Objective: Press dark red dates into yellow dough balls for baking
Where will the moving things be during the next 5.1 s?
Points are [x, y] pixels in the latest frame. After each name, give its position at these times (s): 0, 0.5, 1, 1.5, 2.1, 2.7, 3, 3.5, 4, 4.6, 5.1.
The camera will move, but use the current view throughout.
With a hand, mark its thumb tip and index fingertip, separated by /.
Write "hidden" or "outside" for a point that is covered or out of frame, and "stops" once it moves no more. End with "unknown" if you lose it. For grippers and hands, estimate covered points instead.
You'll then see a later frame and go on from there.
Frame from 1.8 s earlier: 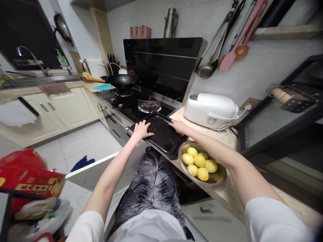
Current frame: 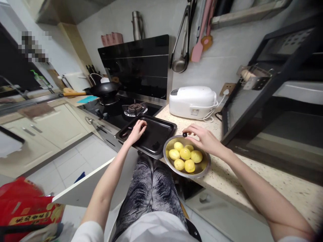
handful of dark red dates: [143, 126] [160, 143] [170, 150] [170, 149] [167, 145] [167, 148] [169, 150] stops
dark oval date: [185, 134] [189, 141] [187, 144] stops
dark red date: hidden hidden hidden hidden hidden hidden hidden hidden hidden [177, 148] [191, 145]
left hand: [146, 127]/[147, 126] [166, 141]/[164, 140] [175, 149]/[172, 148] [175, 149]/[172, 148] [173, 142]/[170, 142] [174, 144]/[172, 143] [175, 146]/[173, 146] [176, 148]/[174, 147] [176, 149]/[175, 149] [176, 150]/[178, 147] [176, 150]/[175, 146]
right hand: [187, 137]/[183, 135] [190, 144]/[188, 143] [185, 145]/[184, 146] [187, 143]/[184, 146] [177, 161]/[178, 159] [197, 147]/[192, 146] [195, 149]/[189, 149] [195, 147]/[187, 148] [183, 149]/[182, 149] [178, 150]/[178, 147] [197, 146]/[192, 146]

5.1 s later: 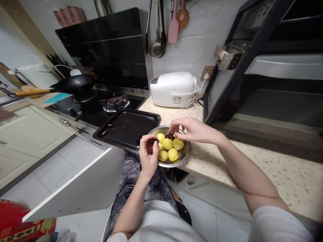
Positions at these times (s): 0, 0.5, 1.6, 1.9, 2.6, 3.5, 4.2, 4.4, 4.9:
dark red date: [171, 135] [176, 147] hidden hidden hidden hidden hidden hidden hidden
blackish oval date: hidden hidden hidden [159, 148] [168, 150] hidden [168, 150] stops
long dark red date: hidden hidden hidden hidden hidden [156, 143] [161, 144] stops
left hand: [156, 142]/[155, 138] [156, 142]/[158, 140] [159, 144]/[155, 138] [152, 142]/[156, 139] [151, 142]/[157, 140] [151, 142]/[152, 137] [152, 141]/[147, 136] stops
right hand: [177, 134]/[171, 135] [181, 146]/[177, 146] [160, 146]/[154, 146] [160, 148]/[159, 147] [170, 148]/[168, 148] [158, 146]/[157, 144] [166, 143]/[163, 144] stops

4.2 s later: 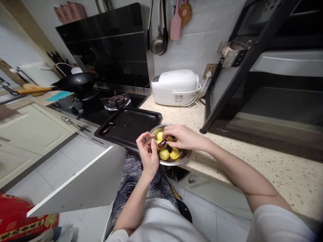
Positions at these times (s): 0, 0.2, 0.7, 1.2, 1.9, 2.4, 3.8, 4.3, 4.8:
long dark date: hidden hidden hidden hidden [157, 153] [160, 136] stops
left hand: [153, 140]/[148, 134] [153, 140]/[149, 134] [153, 140]/[150, 135] [147, 139]/[145, 136] [144, 133]/[145, 132] [152, 148]/[141, 136] [158, 137]/[154, 133] [167, 140]/[172, 133] [160, 141]/[169, 135]
right hand: [167, 142]/[164, 143] [167, 143]/[164, 144] [166, 142]/[163, 144] [157, 156]/[160, 152] [165, 154]/[161, 150] [163, 137]/[162, 137] [168, 129]/[166, 128] [172, 128]/[171, 128] [169, 135]/[166, 135]

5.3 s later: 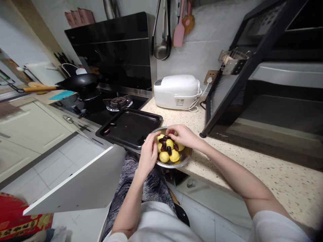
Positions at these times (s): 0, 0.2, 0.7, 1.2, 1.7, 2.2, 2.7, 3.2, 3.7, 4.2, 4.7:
dark red date: [106, 132] [106, 132] [106, 129] [105, 126] [115, 124] [161, 138] [172, 135] hidden hidden hidden hidden
left hand: [154, 141]/[162, 135] [141, 139]/[147, 131] [107, 132]/[109, 127] [109, 131]/[114, 123] [117, 125]/[121, 123] [162, 140]/[164, 135] [158, 144]/[160, 142] [160, 147]/[162, 146] [165, 148]/[165, 147] [162, 148]/[162, 144] [160, 148]/[162, 144]
right hand: [172, 135]/[167, 137] [171, 134]/[168, 136] [170, 132]/[168, 134] [170, 133]/[168, 135] [171, 129]/[168, 132] [164, 140]/[165, 138] [176, 137]/[171, 135] [177, 141]/[175, 140] [164, 151]/[164, 146] [175, 146]/[170, 146] [174, 147]/[171, 145]

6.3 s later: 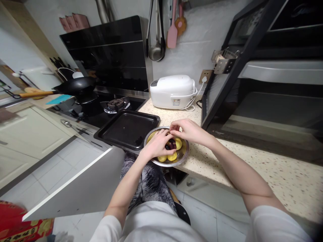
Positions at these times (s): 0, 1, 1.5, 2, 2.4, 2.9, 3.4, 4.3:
small bunch of dark dates: [172, 145] [174, 141] [172, 140] [161, 129] [121, 126] [112, 131] [110, 133] [110, 133]
left hand: [175, 150]/[175, 141] [176, 145]/[176, 138] [174, 144]/[174, 140] [165, 131]/[163, 132] [126, 126]/[123, 127] [115, 130]/[114, 129] [156, 144]/[159, 133] [157, 146]/[161, 146]
right hand: [171, 132]/[171, 134] [173, 129]/[173, 131] [173, 129]/[173, 131] [170, 131]/[170, 132] [168, 137]/[161, 137] [167, 134]/[164, 135] [165, 142]/[164, 140] [164, 150]/[159, 147]

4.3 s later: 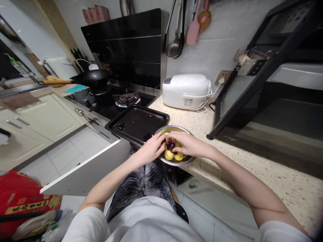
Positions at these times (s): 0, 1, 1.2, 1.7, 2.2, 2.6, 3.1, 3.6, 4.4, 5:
bunch of long dark dates: [171, 145] [172, 133] [174, 131] [173, 137] [134, 125] [119, 120] [119, 124] [118, 124] stops
left hand: [166, 144]/[169, 144] [176, 138]/[173, 129] [176, 135]/[173, 128] [174, 124]/[173, 125] unknown
right hand: [172, 149]/[167, 145] [177, 139]/[173, 130] [177, 135]/[174, 127] [173, 131]/[172, 127] [175, 129]/[173, 129] [174, 133]/[172, 132] [173, 134]/[172, 134] [173, 134]/[172, 135] [176, 132]/[175, 131] [178, 133]/[178, 131]

